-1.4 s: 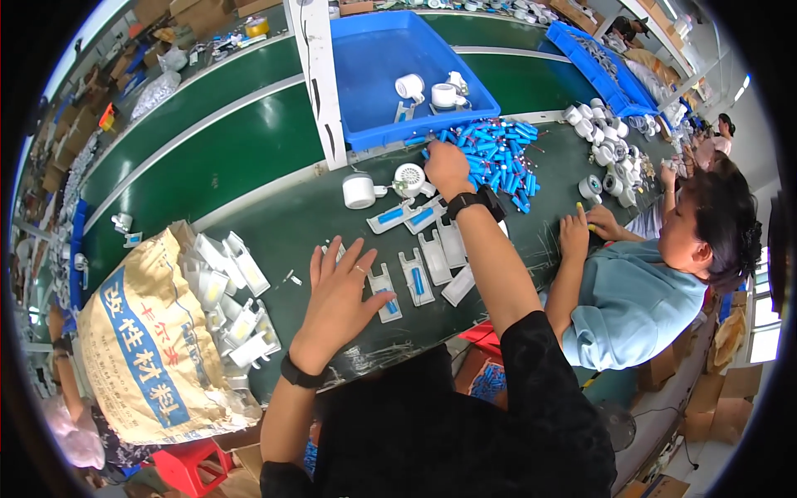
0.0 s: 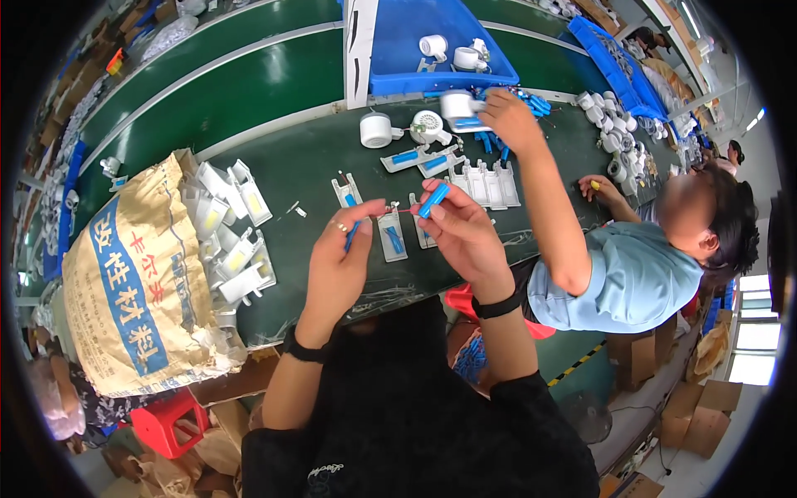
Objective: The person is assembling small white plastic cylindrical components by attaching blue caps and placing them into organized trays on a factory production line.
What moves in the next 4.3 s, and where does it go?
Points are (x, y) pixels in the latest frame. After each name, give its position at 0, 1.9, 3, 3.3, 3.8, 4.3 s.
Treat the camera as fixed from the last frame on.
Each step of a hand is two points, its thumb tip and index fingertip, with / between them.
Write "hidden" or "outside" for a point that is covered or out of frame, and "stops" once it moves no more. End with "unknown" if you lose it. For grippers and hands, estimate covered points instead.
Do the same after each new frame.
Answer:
blue battery: (433, 199) (449, 204) (457, 207) stops
blue battery: (351, 234) (316, 253) (483, 192) (469, 191) (542, 195) (542, 195)
white battery housing: (349, 198) (349, 198) (349, 198) (349, 198) (361, 214) (411, 223)
white battery housing: (391, 235) (391, 235) (391, 235) (391, 235) (391, 235) (431, 222)
white battery housing: (423, 225) (423, 225) (423, 225) (423, 225) (423, 225) (451, 214)
white battery housing: (460, 187) (445, 200) (453, 204) stops
white battery housing: (476, 184) (476, 184) (476, 184) (465, 186) (540, 192) (540, 192)
flat white plastic cover: (467, 240) (467, 240) (467, 240) (467, 240) (467, 240) (500, 222)
left hand: (372, 224)/(383, 208) (329, 235)/(329, 219) (343, 221)/(336, 200) (318, 219)/(315, 206) (374, 254)/(342, 181) (419, 251)/(396, 188)
right hand: (438, 208)/(426, 184) (451, 207)/(455, 202) (480, 202)/(483, 193) (472, 194)/(475, 190) (492, 205)/(504, 189) (484, 237)/(522, 202)

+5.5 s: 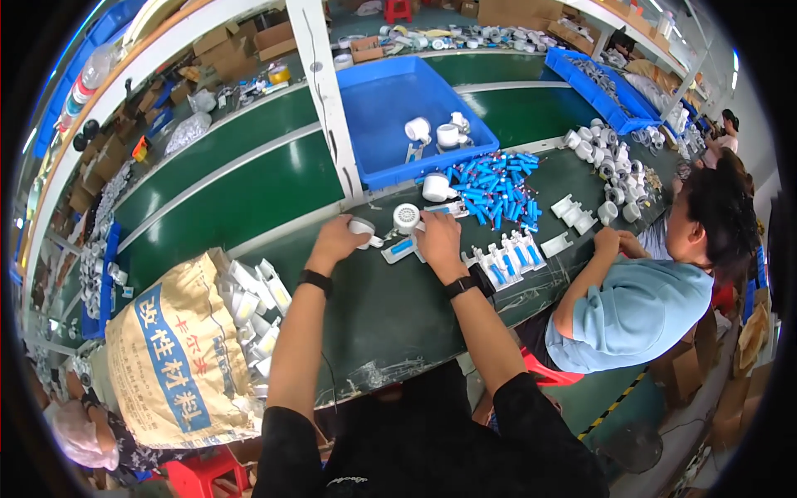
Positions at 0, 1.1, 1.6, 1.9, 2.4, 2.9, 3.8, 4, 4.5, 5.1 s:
white fan head with wired battery housing: (361, 232) (293, 254) (288, 255) (288, 255) (286, 259) (290, 266) (284, 265) (298, 244) (246, 189) (215, 209)
white fan head with wired battery housing: (407, 219) (347, 247) (346, 251) (345, 252) (340, 255) (340, 261) (335, 260) (323, 245) (272, 177) (258, 189)
left hand: (368, 237)/(350, 220) (313, 263)/(318, 266) (304, 263)/(312, 263) (304, 265)/(312, 263) (308, 270)/(315, 266) (316, 276)/(324, 273) (313, 264)/(322, 264) (299, 217)/(303, 223) (240, 198)/(242, 200) (362, 251)/(364, 250)
right hand: (419, 233)/(423, 216) (389, 255)/(385, 246) (386, 262)/(393, 252) (388, 262)/(394, 254) (378, 272)/(385, 268) (372, 288)/(379, 283) (365, 279)/(371, 271) (324, 227)/(328, 218) (282, 191)/(278, 176) (407, 241)/(424, 209)

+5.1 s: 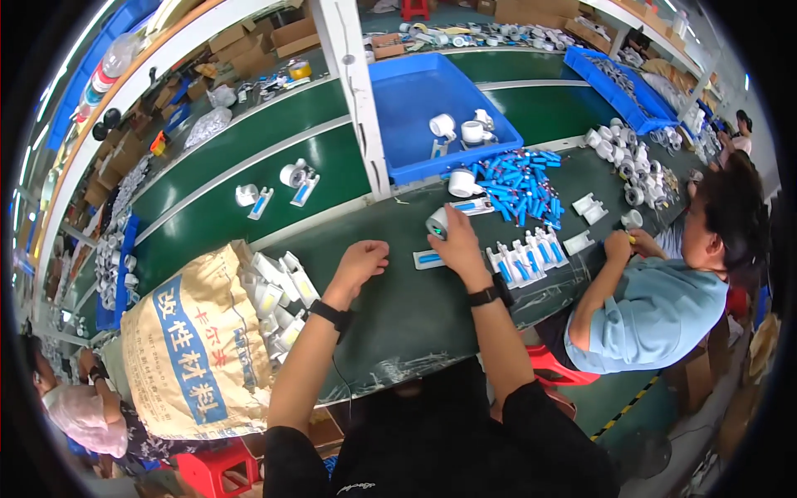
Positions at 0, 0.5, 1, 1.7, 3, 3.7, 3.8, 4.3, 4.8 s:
white fan head with wired battery housing: (463, 184) (463, 184) (468, 185) (407, 220) (393, 224) (394, 225) (394, 225) (395, 226) (375, 222)
white fan head with wired battery housing: (440, 224) (371, 236) (370, 231) (338, 234) (341, 238) (343, 240) (342, 240) (342, 241) (335, 223)
left hand: (388, 246)/(389, 246) (371, 239)/(364, 250) (379, 236)/(373, 258) (345, 243)/(347, 247) (356, 260)/(363, 257) (359, 266)/(365, 263) (359, 266)/(365, 263) (360, 268)/(366, 265) (338, 229)/(345, 236)
right hand: (432, 238)/(449, 206) (456, 219)/(453, 205) (495, 198)/(500, 195) (395, 242)/(395, 236) (410, 250)/(410, 238) (407, 254)/(406, 241) (406, 254)/(406, 241) (408, 255)/(406, 243) (361, 231)/(360, 226)

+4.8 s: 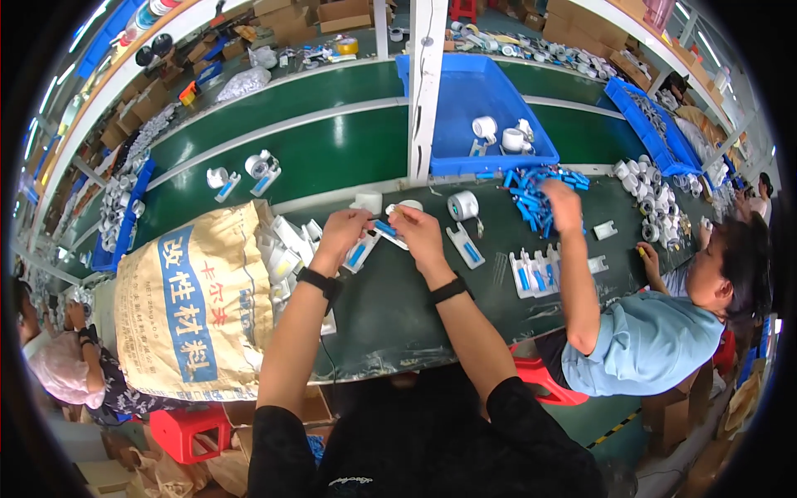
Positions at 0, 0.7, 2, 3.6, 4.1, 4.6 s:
white fan head with wired battery housing: (406, 212) (338, 148) stops
white fan head with wired battery housing: (366, 205) (288, 151) stops
white fan head with wired battery housing: (463, 207) (463, 207) (463, 218) (410, 225) (404, 220) (382, 136)
white housing with yellow LED: hidden hidden (374, 303) (381, 316) (381, 314) (387, 316)
left hand: (367, 213)/(372, 221) (311, 173)/(305, 171) (369, 313)/(364, 303) (393, 340)/(380, 324) stops
right hand: (391, 218)/(390, 213) (378, 222)/(380, 206) (465, 248)/(473, 245) (438, 238)/(442, 236) (425, 223)/(431, 218) (382, 144)/(391, 137)

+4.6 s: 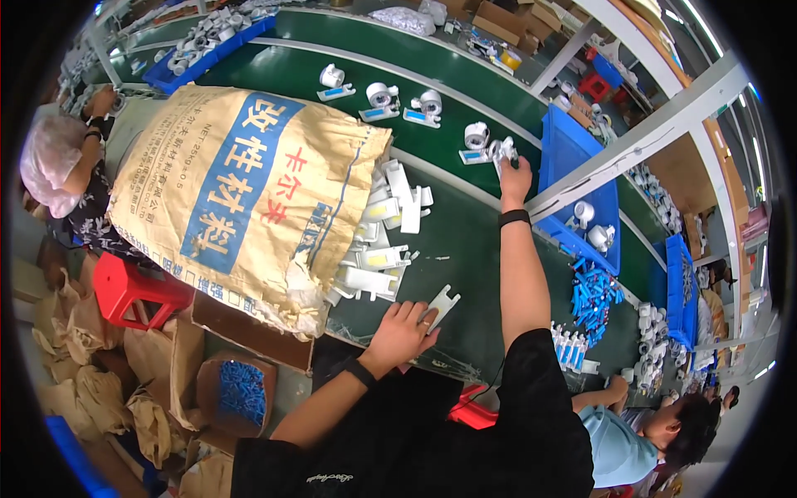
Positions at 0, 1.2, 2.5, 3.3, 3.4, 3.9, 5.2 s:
white fan head with wired battery housing: (503, 152) (489, 143) stops
white housing with yellow LED: (440, 306) (460, 296) stops
white housing with yellow LED: hidden (447, 341) (441, 343) (446, 350) (449, 351) (489, 343) (530, 332)
left hand: (432, 330)/(431, 308) (440, 346)/(448, 326) (436, 340)/(442, 319) (446, 349)/(453, 326) (451, 352)/(461, 331) (490, 335)/(487, 333) (459, 285)/(449, 253)
right hand: (499, 158)/(508, 157) (450, 340)/(445, 318) (448, 366)/(453, 357) (456, 364)/(461, 361) (460, 360)/(462, 358) (494, 355)/(496, 352) (496, 356)/(496, 341)

